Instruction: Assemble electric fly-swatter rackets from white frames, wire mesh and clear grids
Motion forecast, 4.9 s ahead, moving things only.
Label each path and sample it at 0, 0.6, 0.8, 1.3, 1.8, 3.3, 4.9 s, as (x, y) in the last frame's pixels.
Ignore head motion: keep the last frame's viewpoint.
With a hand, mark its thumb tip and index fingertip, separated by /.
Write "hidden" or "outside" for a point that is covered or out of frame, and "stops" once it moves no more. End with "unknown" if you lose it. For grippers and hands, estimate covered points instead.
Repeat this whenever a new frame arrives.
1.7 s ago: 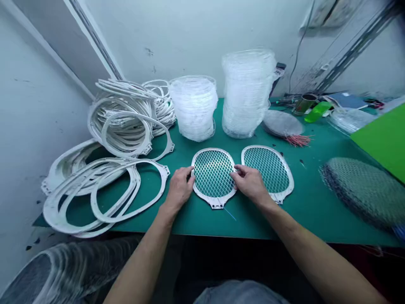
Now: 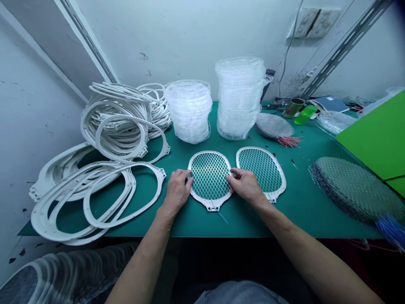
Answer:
left hand: (191, 178)/(193, 172) (191, 177)/(193, 172) (191, 177)/(193, 172) (192, 178)/(195, 175) (193, 177)/(195, 175) (213, 188)/(213, 181) (216, 193)/(218, 185)

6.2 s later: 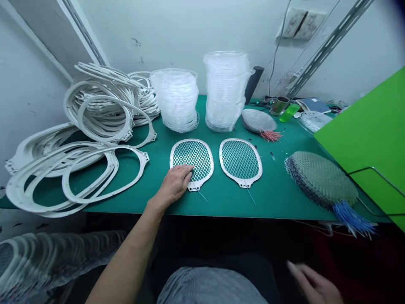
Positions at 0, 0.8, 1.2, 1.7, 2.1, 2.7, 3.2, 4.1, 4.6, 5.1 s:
white racket frame with wire mesh: (240, 160) (240, 160) (240, 160) (240, 160) (240, 160) (240, 160) (240, 160) (229, 164) stops
left hand: (193, 174)/(196, 167) (194, 178)/(197, 173) (196, 182)/(197, 173) (195, 185)/(197, 174) (195, 185)/(199, 175) (194, 184)/(197, 175) (193, 182)/(196, 172) (184, 176)/(183, 165) (234, 171)/(232, 161) (234, 171)/(231, 160)
right hand: (286, 257)/(285, 261) (201, 192)/(198, 196) (196, 195)/(193, 198) (197, 198)/(194, 196) (194, 201)/(192, 199) (196, 204)/(195, 203) (212, 178)/(212, 170) (236, 175)/(242, 167) (236, 175)/(242, 167) (231, 145)/(235, 144)

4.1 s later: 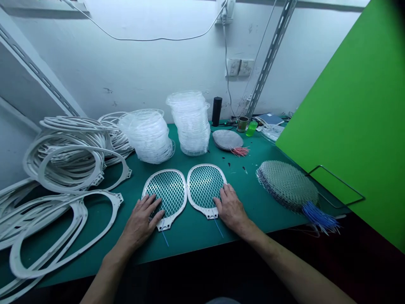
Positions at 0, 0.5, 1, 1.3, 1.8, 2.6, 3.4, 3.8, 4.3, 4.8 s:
left hand: (162, 212)/(162, 199) (211, 196)/(209, 185) (211, 195)/(208, 183) (211, 194)/(208, 184) (211, 195)/(209, 184) (210, 194)/(207, 182) (210, 194)/(206, 182) unknown
right hand: (215, 198)/(220, 188) (215, 199)/(219, 189) (207, 168)/(211, 167) (207, 168)/(210, 165) (210, 166)/(211, 165) (212, 166)/(211, 164) (213, 164)/(211, 161) (213, 165)/(214, 166) (213, 164)/(214, 168) (219, 164)/(219, 166)

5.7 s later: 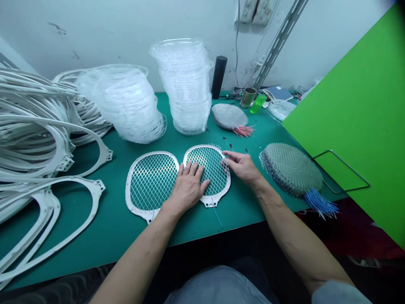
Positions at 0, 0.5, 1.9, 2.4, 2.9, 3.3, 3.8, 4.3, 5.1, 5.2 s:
left hand: (210, 180)/(204, 166) (208, 180)/(202, 165) (207, 179)/(201, 167) (205, 183)/(197, 168) (209, 192)/(201, 171) (208, 188)/(201, 173) stops

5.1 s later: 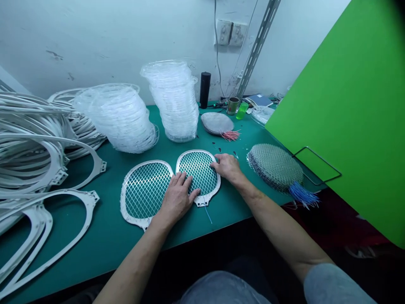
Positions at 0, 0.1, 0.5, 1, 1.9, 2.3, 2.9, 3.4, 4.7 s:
clear plastic grid: hidden hidden hidden hidden (152, 65) (153, 54) (193, 161) (197, 168) (200, 168)
left hand: (199, 190)/(193, 177) (199, 190)/(192, 177) (199, 187)/(194, 175) (201, 190)/(200, 182) (201, 195)/(197, 183) (202, 194)/(198, 182) (201, 195)/(197, 183) (172, 182)/(178, 180) (182, 168)/(183, 168)
right hand: (211, 164)/(215, 160) (211, 165)/(217, 160) (209, 163)/(212, 159) (209, 162)/(209, 159) (161, 74)/(159, 74) (164, 73)/(154, 71) (209, 185)/(194, 187) (207, 192)/(196, 192) (197, 145)/(195, 146)

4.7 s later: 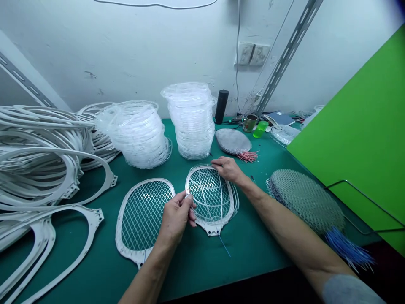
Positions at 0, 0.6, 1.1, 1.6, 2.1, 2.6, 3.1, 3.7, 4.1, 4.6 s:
left hand: (195, 195)/(195, 192) (193, 203)/(193, 201) (192, 203)/(189, 194) (192, 204)/(191, 198) (191, 203)/(189, 193) (191, 203)/(189, 194) (191, 203)/(188, 196) (191, 203)/(189, 199) (191, 202)/(188, 196) (192, 202)/(188, 195)
right hand: (212, 165)/(209, 165) (211, 166)/(209, 172) (211, 166)/(210, 173) (212, 166)/(207, 171) (213, 171)/(208, 171) (209, 166)/(207, 166) (209, 167)/(207, 168) stops

